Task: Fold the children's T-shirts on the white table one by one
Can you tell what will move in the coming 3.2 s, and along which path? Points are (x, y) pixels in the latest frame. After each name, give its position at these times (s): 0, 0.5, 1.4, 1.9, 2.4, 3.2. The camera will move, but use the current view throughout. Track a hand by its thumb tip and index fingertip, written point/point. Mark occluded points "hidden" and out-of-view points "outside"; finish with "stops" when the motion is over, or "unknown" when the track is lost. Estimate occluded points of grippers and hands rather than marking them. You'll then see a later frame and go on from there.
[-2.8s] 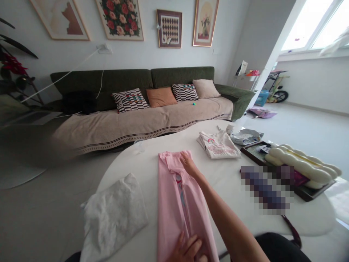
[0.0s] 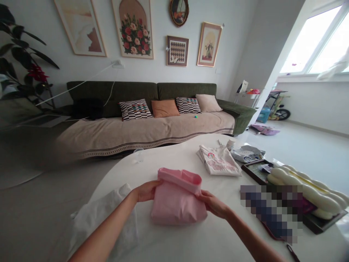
pink children's T-shirt: (179, 198) (178, 198) (190, 205) (186, 232) (194, 232) (187, 211)
right hand: (196, 198)/(192, 199) (200, 206)/(195, 209) (189, 187)/(188, 187) (198, 206)/(195, 197) (206, 204)/(205, 190) (210, 207)/(211, 202)

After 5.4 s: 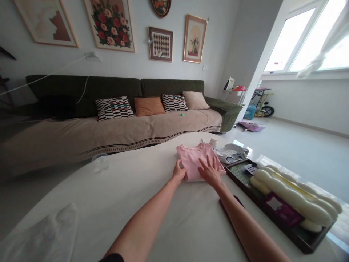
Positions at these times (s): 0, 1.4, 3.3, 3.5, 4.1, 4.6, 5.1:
light grey children's T-shirt with blue lettering: (44, 239) outside outside (44, 173) outside outside (131, 252)
left hand: (188, 170)/(182, 161) outside unknown
right hand: (200, 169)/(200, 160) outside (97, 189)/(125, 185) unknown

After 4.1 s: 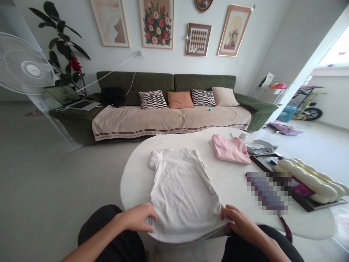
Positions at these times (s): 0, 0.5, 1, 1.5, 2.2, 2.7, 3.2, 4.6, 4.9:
light grey children's T-shirt with blue lettering: (183, 193) (185, 193) (183, 186) (184, 185) (182, 183) (181, 181) (180, 183) (191, 180) (192, 184)
left hand: (152, 231)/(159, 223) (176, 179)/(174, 169) (176, 179)/(173, 168) (176, 179)/(174, 168) (174, 166)/(174, 162) (157, 155)/(156, 156) (152, 153)/(153, 153) (186, 181)/(185, 169) (178, 203)/(180, 187)
right hand: (234, 226)/(223, 222) (217, 183)/(214, 183) (199, 156)/(199, 156) (210, 157)/(207, 154) (185, 165)/(190, 158) unknown

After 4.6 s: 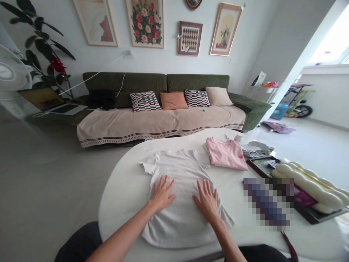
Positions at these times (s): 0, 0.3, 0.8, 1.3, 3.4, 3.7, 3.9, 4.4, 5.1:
light grey children's T-shirt with blue lettering: (183, 195) (183, 201) (183, 206) (184, 206) (194, 203) (195, 201) (195, 201) (190, 200) (191, 201)
left hand: (176, 197)/(176, 181) (167, 225)/(169, 205) (138, 172)/(139, 174) (138, 168)/(138, 169) (159, 156)/(159, 158) (166, 159)/(167, 156) (175, 170)/(174, 163) (183, 166)/(181, 161) (182, 159)/(184, 160)
right hand: (193, 198)/(197, 184) (169, 251)/(169, 224) (145, 261)/(144, 249) (164, 258)/(154, 247) unknown

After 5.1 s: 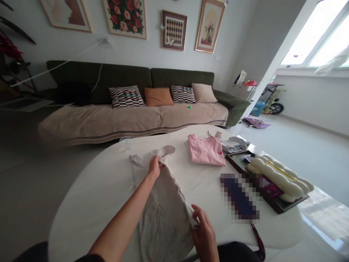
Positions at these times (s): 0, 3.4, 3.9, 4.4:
light grey children's T-shirt with blue lettering: (164, 205) (159, 196) stops
left hand: (159, 159)/(161, 159) (165, 159)/(163, 152) stops

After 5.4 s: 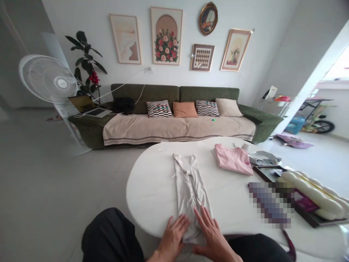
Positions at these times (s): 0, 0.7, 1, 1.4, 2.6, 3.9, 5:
light grey children's T-shirt with blue lettering: (191, 195) (190, 193) (190, 192) (190, 191) (189, 193) (190, 191) (187, 202)

